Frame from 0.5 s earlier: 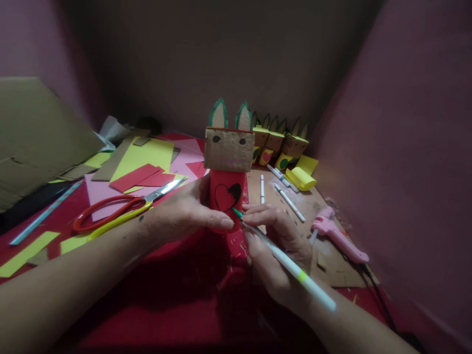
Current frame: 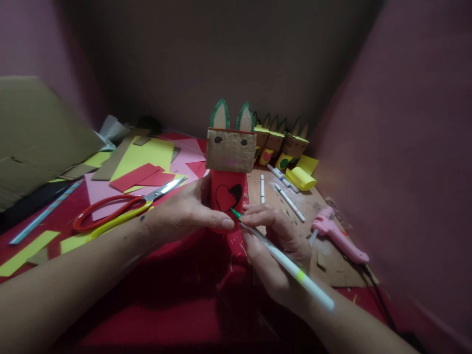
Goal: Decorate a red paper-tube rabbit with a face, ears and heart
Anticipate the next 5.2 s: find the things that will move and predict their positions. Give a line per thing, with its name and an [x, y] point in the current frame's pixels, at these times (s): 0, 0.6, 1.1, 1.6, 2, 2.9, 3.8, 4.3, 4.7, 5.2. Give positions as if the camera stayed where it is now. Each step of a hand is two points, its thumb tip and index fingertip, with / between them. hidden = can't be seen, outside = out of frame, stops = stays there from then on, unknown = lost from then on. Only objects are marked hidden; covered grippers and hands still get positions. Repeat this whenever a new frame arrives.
left hand: [241, 229]/[239, 198] [242, 230]/[242, 193] [240, 231]/[241, 192] [237, 232]/[242, 190] [239, 231]/[243, 191] [237, 231]/[241, 190] stops
right hand: [245, 233]/[241, 230] [250, 230]/[248, 225] [247, 230]/[245, 226] [250, 228]/[246, 225] [252, 225]/[248, 221] [247, 229]/[243, 225] [250, 226]/[249, 218] [250, 225]/[247, 219] [248, 227]/[244, 223] [248, 227]/[244, 224]

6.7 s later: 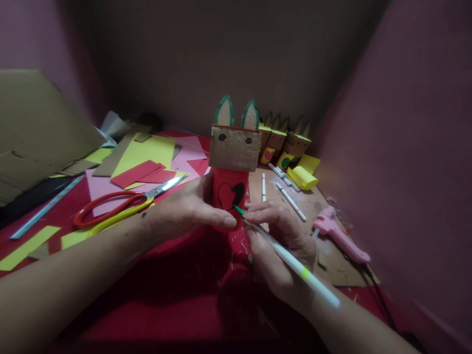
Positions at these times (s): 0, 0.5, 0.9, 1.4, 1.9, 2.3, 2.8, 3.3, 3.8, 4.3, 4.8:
white marker with green tip: [287, 257] [287, 258] [287, 258] [285, 258] [286, 257] [285, 257] [287, 253] [285, 251] [282, 250] [282, 242] [281, 240]
right hand: [251, 227]/[246, 227] [249, 228]/[244, 228] [249, 229]/[244, 230] [247, 230]/[242, 230] [249, 229]/[245, 228] [247, 229]/[243, 232] [251, 227]/[247, 222] [250, 225]/[246, 221] [247, 227]/[243, 221] [252, 222]/[247, 211] [248, 221]/[245, 212]

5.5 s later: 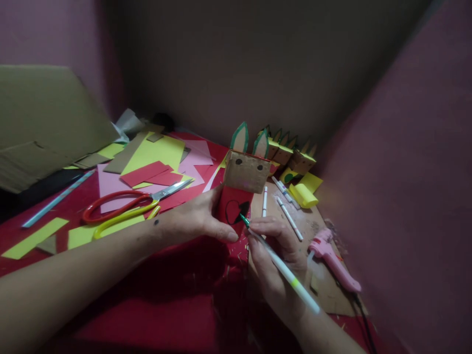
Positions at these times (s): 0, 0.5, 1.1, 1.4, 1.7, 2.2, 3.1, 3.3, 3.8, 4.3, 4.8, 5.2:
left hand: [246, 243]/[252, 201] [243, 244]/[253, 199] [243, 242]/[253, 198] [242, 244]/[254, 197] [240, 245]/[249, 203] [243, 247]/[250, 204] [245, 246]/[247, 206] [245, 247]/[247, 208] [242, 245]/[245, 209] [242, 245]/[248, 205] [243, 246]/[249, 203] [243, 246]/[246, 207]

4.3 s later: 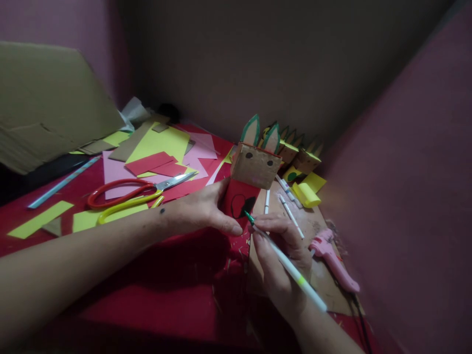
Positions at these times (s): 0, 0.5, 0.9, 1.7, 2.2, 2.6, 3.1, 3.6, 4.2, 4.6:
right hand: [256, 236]/[255, 230] [257, 232]/[256, 225] [254, 234]/[252, 232] [255, 234]/[253, 229] [254, 238]/[251, 238] [254, 236]/[251, 238] [252, 237]/[249, 237] [254, 236]/[251, 237] [254, 237]/[253, 234] [252, 236]/[249, 236]

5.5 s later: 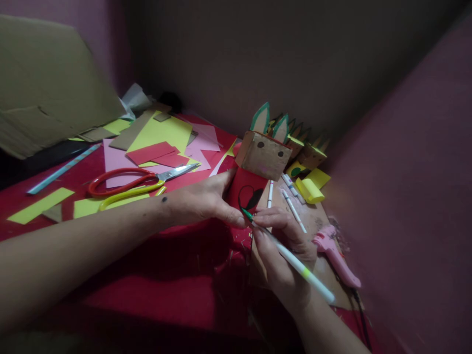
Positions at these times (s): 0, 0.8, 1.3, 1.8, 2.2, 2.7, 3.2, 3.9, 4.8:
right hand: [255, 229]/[255, 227] [262, 229]/[261, 227] [259, 229]/[260, 226] [260, 229]/[260, 224] [263, 227]/[262, 220] [258, 228]/[256, 227] [261, 227]/[260, 222] [262, 224]/[263, 219] [263, 224]/[265, 219]

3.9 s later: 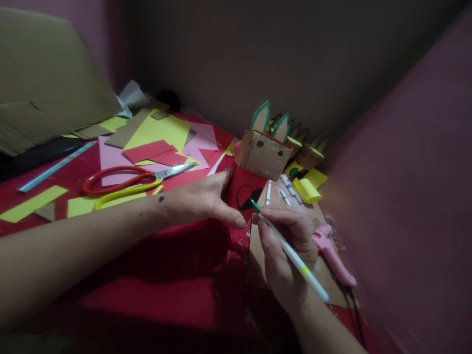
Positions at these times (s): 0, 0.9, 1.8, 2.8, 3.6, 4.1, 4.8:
left hand: [251, 233]/[258, 194] [250, 234]/[257, 197] [253, 230]/[259, 196] [251, 232]/[252, 201] [253, 233]/[255, 200] [252, 232]/[255, 204] [251, 231]/[251, 202]
right hand: [260, 223]/[261, 218] [261, 223]/[263, 218] [259, 224]/[260, 218] [256, 227]/[254, 228] [258, 227]/[256, 224] [256, 227]/[254, 225] [255, 227]/[252, 227]

